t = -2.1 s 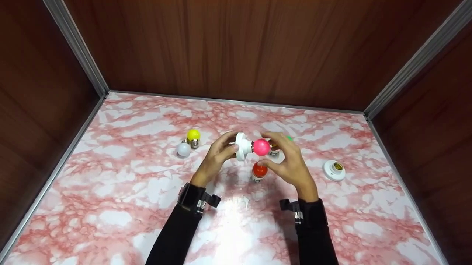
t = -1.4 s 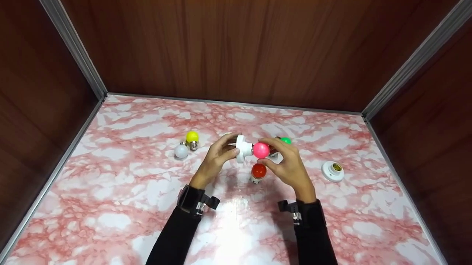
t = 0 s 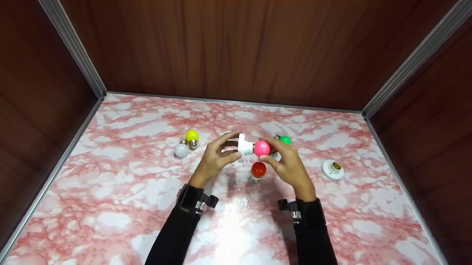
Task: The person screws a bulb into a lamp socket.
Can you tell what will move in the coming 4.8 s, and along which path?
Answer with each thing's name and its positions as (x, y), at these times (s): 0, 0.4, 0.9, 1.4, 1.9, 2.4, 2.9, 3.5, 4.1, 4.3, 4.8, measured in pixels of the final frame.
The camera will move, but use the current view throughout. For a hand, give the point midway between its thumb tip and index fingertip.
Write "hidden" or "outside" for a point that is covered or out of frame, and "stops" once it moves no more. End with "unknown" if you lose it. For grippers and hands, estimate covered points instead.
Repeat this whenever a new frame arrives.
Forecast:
pink bulb: (261, 149) (260, 146) (261, 148) (261, 148) (261, 147) (260, 147) (248, 144) (240, 155) (242, 162) (239, 162) (242, 166)
round white lamp socket: (244, 147) (243, 146) (244, 147) (244, 148) (243, 148) (242, 149) (233, 152) (229, 166) (230, 172) (231, 173) (237, 175)
left hand: (244, 140) (243, 138) (243, 138) (244, 139) (245, 140) (244, 142) (235, 147) (233, 165) (235, 171) (238, 169) (242, 171)
right hand: (262, 147) (263, 143) (265, 147) (264, 147) (264, 147) (263, 147) (269, 146) (278, 152) (275, 168) stops

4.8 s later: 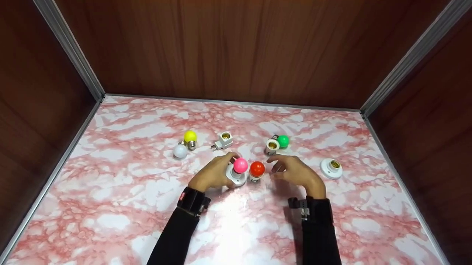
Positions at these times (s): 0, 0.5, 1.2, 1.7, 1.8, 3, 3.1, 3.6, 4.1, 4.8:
round white lamp socket: (331, 168) (331, 168) (331, 168) (331, 168) (331, 168) (331, 168) (331, 168) (328, 164) (327, 166) (324, 159)
left hand: (241, 171) (244, 172) (244, 171) (231, 157) (226, 152) (191, 146) stops
right hand: (274, 168) (276, 167) (276, 167) (278, 160) (279, 158) (326, 154) (327, 155) (328, 160) (329, 162) (325, 154)

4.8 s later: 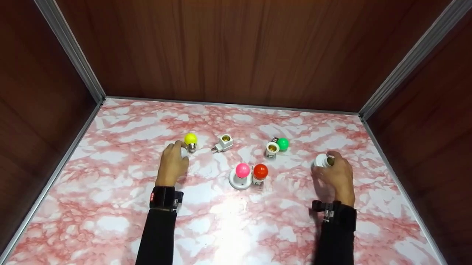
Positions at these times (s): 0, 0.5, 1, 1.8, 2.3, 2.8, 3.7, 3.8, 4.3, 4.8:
white bulb: (184, 152) (186, 146) (189, 142) (205, 137) (218, 137) (231, 141) (238, 145) stops
round white lamp socket: (324, 161) (319, 153) (315, 146) (298, 142) (275, 143) (264, 145) (259, 148) stops
left hand: (190, 149) (194, 143) (199, 138) (209, 133) (222, 134) (234, 138) (241, 141) stops
right hand: (324, 157) (321, 151) (319, 143) (297, 139) (278, 142) (267, 144) (262, 146) stops

